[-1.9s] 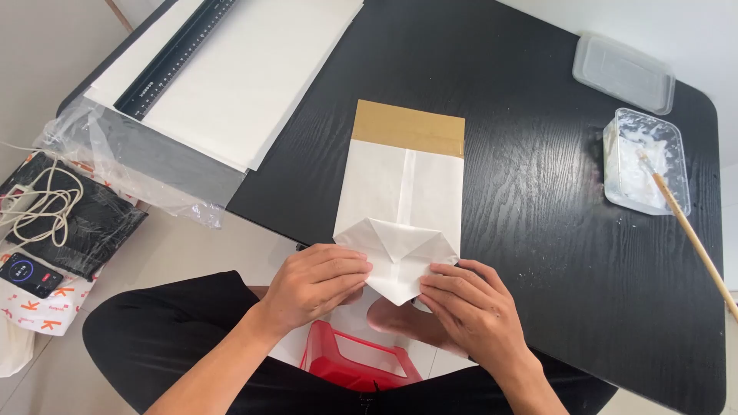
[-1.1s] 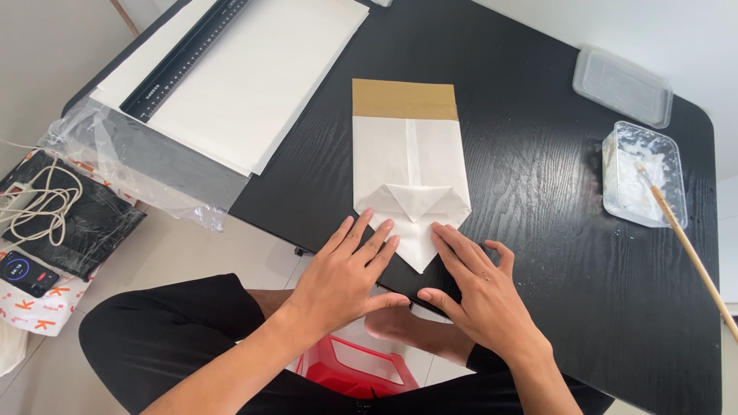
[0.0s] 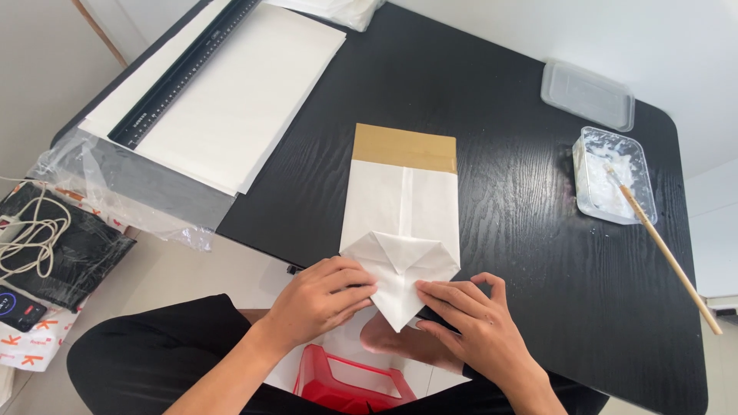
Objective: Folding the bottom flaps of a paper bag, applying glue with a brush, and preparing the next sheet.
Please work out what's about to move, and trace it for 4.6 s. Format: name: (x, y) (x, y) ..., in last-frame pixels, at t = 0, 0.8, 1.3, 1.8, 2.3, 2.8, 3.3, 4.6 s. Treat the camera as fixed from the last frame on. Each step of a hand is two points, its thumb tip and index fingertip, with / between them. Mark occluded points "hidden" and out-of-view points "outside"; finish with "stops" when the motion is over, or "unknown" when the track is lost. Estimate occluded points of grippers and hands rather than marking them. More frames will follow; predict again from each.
white paper bag with brown top band: (402, 219) (411, 211) (411, 199) (391, 188) (389, 186) (388, 182) (393, 179) (412, 160)
long wooden glue brush: (661, 244) (661, 244) (661, 244) (661, 244) (661, 244) (661, 244) (661, 244) (723, 156)
left hand: (374, 297)/(373, 287) (378, 288)/(377, 283) (381, 266)/(389, 252) (379, 256)/(405, 238) (371, 255)/(400, 229) (349, 273)/(398, 228) (384, 258)/(394, 222) (381, 236)/(387, 230)
right hand: (419, 320)/(418, 291) (431, 300)/(429, 297) (433, 283)/(434, 287) (437, 257)/(438, 258) (379, 303)/(394, 255) (420, 295)/(439, 251) (547, 275)/(579, 255) (715, 153)/(711, 158)

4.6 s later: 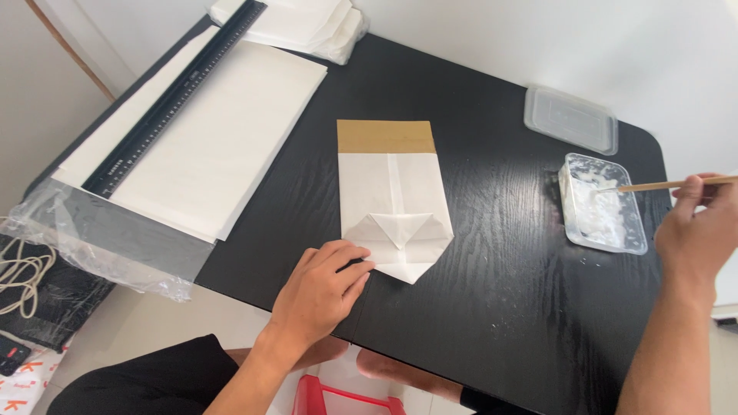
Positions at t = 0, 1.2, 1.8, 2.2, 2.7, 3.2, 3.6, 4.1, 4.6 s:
white paper bag with brown top band: (393, 196) (368, 188) (367, 188) (366, 186) (366, 186) (366, 186) (366, 186) (366, 185) (361, 188)
long wooden glue brush: (706, 181) (677, 182) (558, 229) (548, 228) (545, 230) (546, 231) (551, 229) (559, 223) (489, 226)
left hand: (364, 275)/(371, 268) (345, 273)/(355, 261) (348, 273)/(359, 260) (347, 272)/(359, 260) (355, 281)/(364, 274) (356, 282)/(363, 271) (356, 282)/(363, 272) (350, 277)/(354, 258) (352, 282)/(358, 272)
right hand: (698, 178)/(694, 182) (710, 195)/(700, 191) (549, 229)/(547, 226) (528, 233)/(526, 232) (527, 236)/(526, 234) (528, 236)/(527, 233) (530, 233)/(532, 230) (546, 223)/(546, 218) (467, 232)/(466, 229)

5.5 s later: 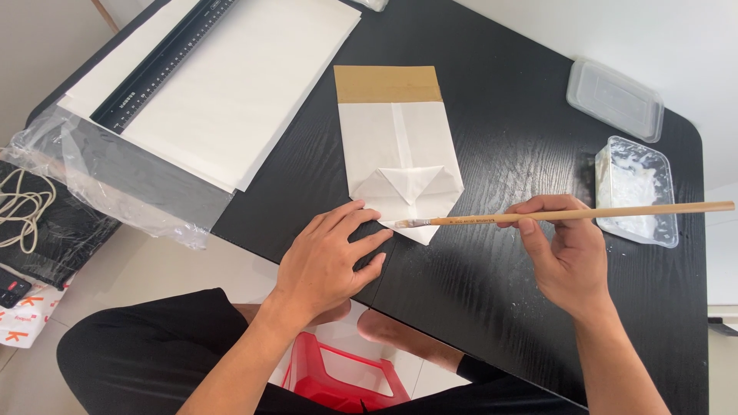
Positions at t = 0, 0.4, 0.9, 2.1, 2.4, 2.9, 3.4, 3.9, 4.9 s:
long wooden glue brush: (563, 214) (575, 225) (587, 238) (608, 238) (604, 240) (611, 235) (621, 226) (610, 221) (592, 251)
left hand: (381, 250)/(388, 235) (381, 251)/(389, 235) (382, 252)/(388, 236) (382, 254)/(387, 241) (383, 254)/(387, 240) (383, 254)/(387, 240) (383, 255)/(383, 219) (383, 257)/(388, 232) (383, 257)/(387, 232)
right hand: (521, 218)/(519, 214) (535, 227)/(534, 221) (548, 238)/(550, 230) (584, 235)/(583, 231) (578, 238)/(577, 233) (580, 232)/(581, 228) (602, 219)/(602, 218) (587, 214)/(579, 217) (551, 246)/(552, 242)

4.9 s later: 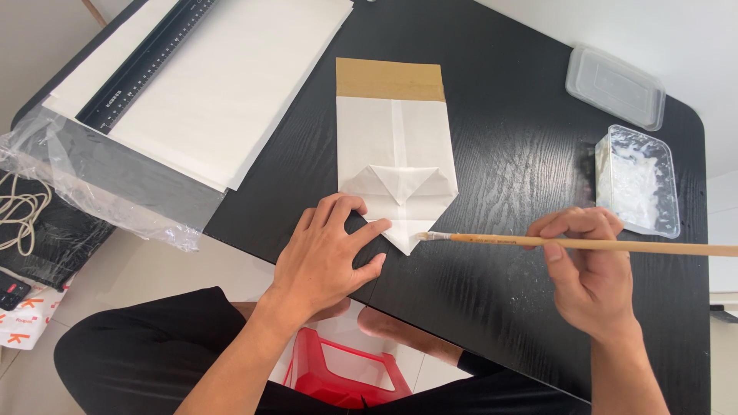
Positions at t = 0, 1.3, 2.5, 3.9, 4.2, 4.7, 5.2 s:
white paper bag with brown top band: (395, 150) (397, 148) (418, 138) (411, 134) stops
long wooden glue brush: (592, 244) (589, 223) (591, 97) (519, 119) (528, 114) (532, 113) (569, 101)
left hand: (379, 254)/(382, 228) (370, 241)/(371, 212) (380, 226)/(373, 201) (376, 228)/(380, 220) (376, 228)/(378, 221) (376, 227)/(380, 220) (372, 225)/(377, 215)
right hand: (549, 240)/(551, 236) (561, 220)/(553, 208) (552, 100)/(538, 101) (478, 142)/(465, 143) (487, 136)/(473, 138) (488, 134)/(474, 137) (541, 105)/(535, 119)

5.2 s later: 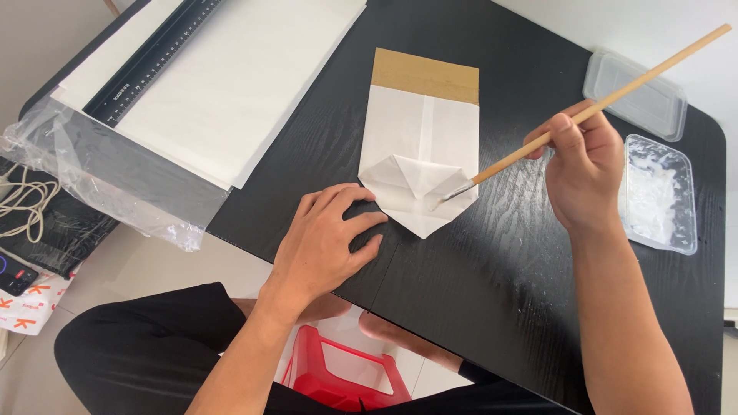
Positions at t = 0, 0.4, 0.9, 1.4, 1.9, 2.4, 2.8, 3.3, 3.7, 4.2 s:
long wooden glue brush: (585, 114) (608, 158) (654, 223) (638, 253) (620, 273) (616, 282) (616, 286) (611, 293) (614, 296) (639, 259)
left hand: (376, 233)/(382, 222) (379, 237)/(386, 209) (381, 212)/(416, 221) (384, 210)/(420, 225) stops
right hand: (556, 117)/(548, 131) (598, 148)/(581, 159) (641, 214)/(624, 212) (602, 245)/(596, 246) (550, 254)/(553, 252) (538, 260)/(543, 258) (538, 261)/(540, 262) (531, 266)/(534, 268) (533, 266)/(537, 268) (596, 242)/(598, 240)

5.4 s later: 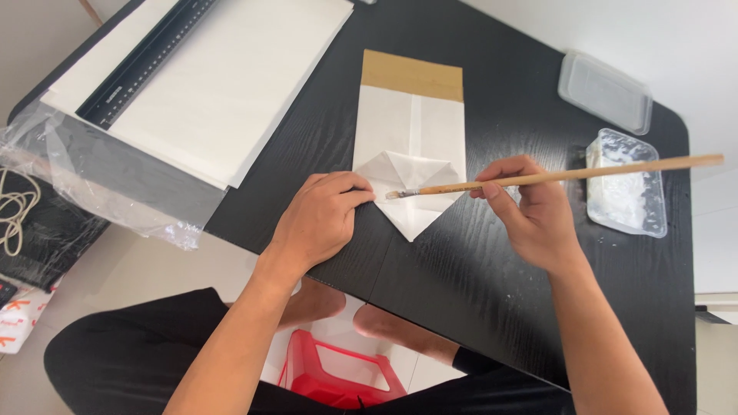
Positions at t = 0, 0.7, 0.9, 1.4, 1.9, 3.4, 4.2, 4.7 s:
long wooden glue brush: (556, 176) (583, 139) (587, 126) (503, 302) (435, 356) (529, 140) (538, 133) (530, 131)
right hand: (487, 184)/(481, 178) (511, 138)/(509, 123) (511, 129)/(510, 122) (440, 258)/(456, 252) (445, 295)/(422, 318) (458, 165)/(452, 163) (464, 151)/(455, 155) (461, 146)/(461, 153)

